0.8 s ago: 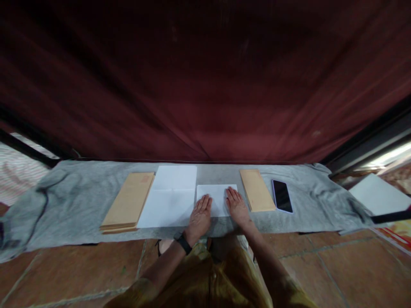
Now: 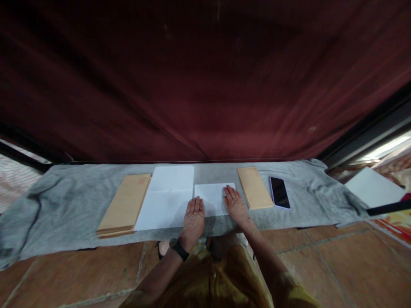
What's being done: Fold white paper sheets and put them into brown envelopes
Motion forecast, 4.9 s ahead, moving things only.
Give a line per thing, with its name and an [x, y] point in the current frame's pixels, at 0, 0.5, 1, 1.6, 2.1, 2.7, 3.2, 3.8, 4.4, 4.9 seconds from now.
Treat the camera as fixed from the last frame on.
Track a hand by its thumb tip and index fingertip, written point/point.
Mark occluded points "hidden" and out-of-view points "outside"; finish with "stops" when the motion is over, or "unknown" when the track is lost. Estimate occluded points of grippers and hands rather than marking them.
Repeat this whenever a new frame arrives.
creased white paper sheet: [216, 199] [217, 199] [216, 199] [218, 199] [219, 199] [218, 202] [219, 205] [221, 209] [220, 224] [220, 221]
creased white paper sheet: hidden hidden hidden hidden hidden hidden [215, 189] [220, 194] [221, 222] [222, 222]
left hand: [199, 214]/[204, 199] [213, 209]/[215, 198] [201, 207]/[198, 195] [201, 209]/[202, 209] [200, 209]/[199, 208] [195, 200]/[197, 201] [199, 196]/[198, 199] [198, 199]/[197, 202] [198, 231]/[197, 225] [241, 281]/[237, 232]
right hand: [226, 199]/[225, 189] [226, 199]/[225, 189] [231, 203]/[233, 191] [237, 200]/[236, 194] [242, 206]/[241, 198] [240, 212]/[239, 212] [243, 217]/[240, 216] [256, 215]/[243, 212] unknown

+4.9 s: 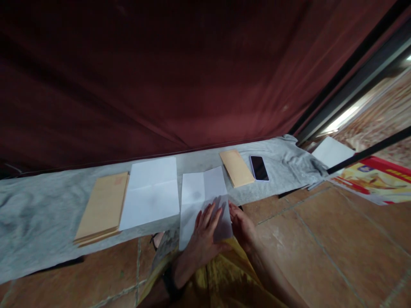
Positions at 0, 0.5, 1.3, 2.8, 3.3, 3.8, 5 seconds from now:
creased white paper sheet: [205, 204] [205, 203] [204, 202] hidden hidden hidden [207, 194]
creased white paper sheet: [205, 203] [205, 202] [204, 201] [118, 178] [149, 192] stops
left hand: [230, 248]/[222, 210] [224, 241]/[219, 207] [221, 232]/[217, 208] unknown
right hand: [231, 207]/[222, 202] [227, 210]/[222, 206] [222, 216]/[220, 208] [143, 179]/[145, 174] [163, 200]/[168, 197] [182, 187]/[182, 181] [221, 184]/[221, 185]

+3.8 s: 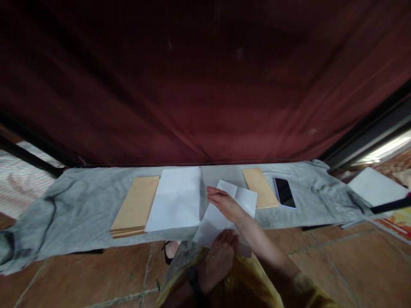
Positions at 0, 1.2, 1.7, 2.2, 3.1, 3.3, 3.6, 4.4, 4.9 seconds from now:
creased white paper sheet: hidden [230, 209] [232, 212] [230, 211] [225, 193] [224, 195] stops
right hand: [211, 198]/[210, 193] [245, 202]/[245, 202] [255, 221]/[253, 212] unknown

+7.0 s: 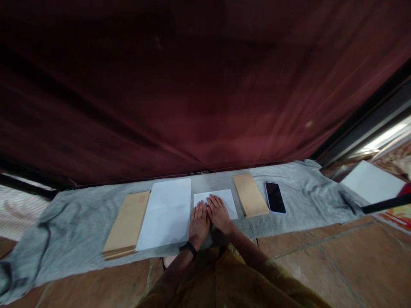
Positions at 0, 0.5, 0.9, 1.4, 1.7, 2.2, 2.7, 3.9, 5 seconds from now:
creased white paper sheet: [215, 205] [214, 207] [213, 207] [215, 207] [214, 206] [215, 207] [213, 208] [213, 209] [211, 218]
left hand: [206, 217]/[206, 205] [205, 219]/[204, 207] [204, 227]/[201, 213] [213, 209]/[210, 197] [209, 210]/[210, 198] [208, 212]/[203, 202] [202, 225]/[200, 214] [202, 223]/[198, 228] [219, 242]/[219, 239]
right hand: [209, 208]/[207, 200] [224, 209]/[223, 199] [229, 211]/[227, 200] [229, 211]/[226, 199] [215, 206]/[213, 198] [224, 207]/[223, 196] [226, 209]/[226, 198] [229, 209]/[227, 199] [226, 223]/[226, 216]

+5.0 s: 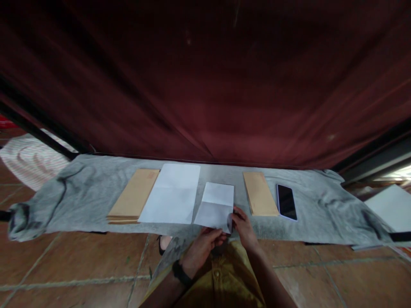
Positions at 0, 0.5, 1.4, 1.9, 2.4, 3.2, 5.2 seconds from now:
creased white paper sheet: [216, 206] [219, 207] [220, 207] [219, 206] [223, 201] [221, 211] [221, 197]
left hand: [222, 230]/[222, 228] [206, 219]/[204, 216] [207, 223]/[205, 216] [205, 217]/[204, 212] [194, 212]/[197, 201] [207, 205]/[207, 200] [216, 215]/[223, 205]
right hand: [231, 214]/[231, 209] [234, 214]/[234, 209] [242, 224]/[235, 212] [239, 220]/[230, 208] [239, 216]/[231, 207] [244, 211]/[233, 205] [229, 211]/[227, 216]

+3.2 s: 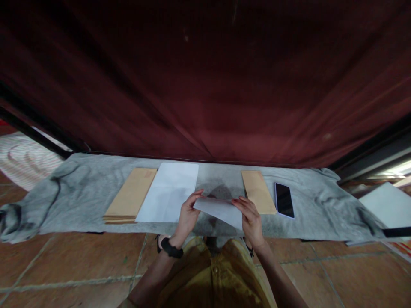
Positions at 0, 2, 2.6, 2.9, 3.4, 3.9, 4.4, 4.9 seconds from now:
creased white paper sheet: [220, 210] [219, 196] stops
left hand: [205, 204]/[205, 199] [214, 214]/[221, 204] [215, 206]/[220, 195] [213, 200]/[215, 189] [213, 200]/[212, 187] [220, 205]/[223, 193] [217, 198]/[217, 188] [212, 198]/[216, 188]
right hand: [242, 210]/[231, 204] [227, 210]/[225, 215] [227, 203]/[222, 195] [218, 198]/[215, 189] [221, 197]/[221, 187] [227, 198]/[227, 188] [227, 198]/[227, 188] [217, 202]/[213, 193]

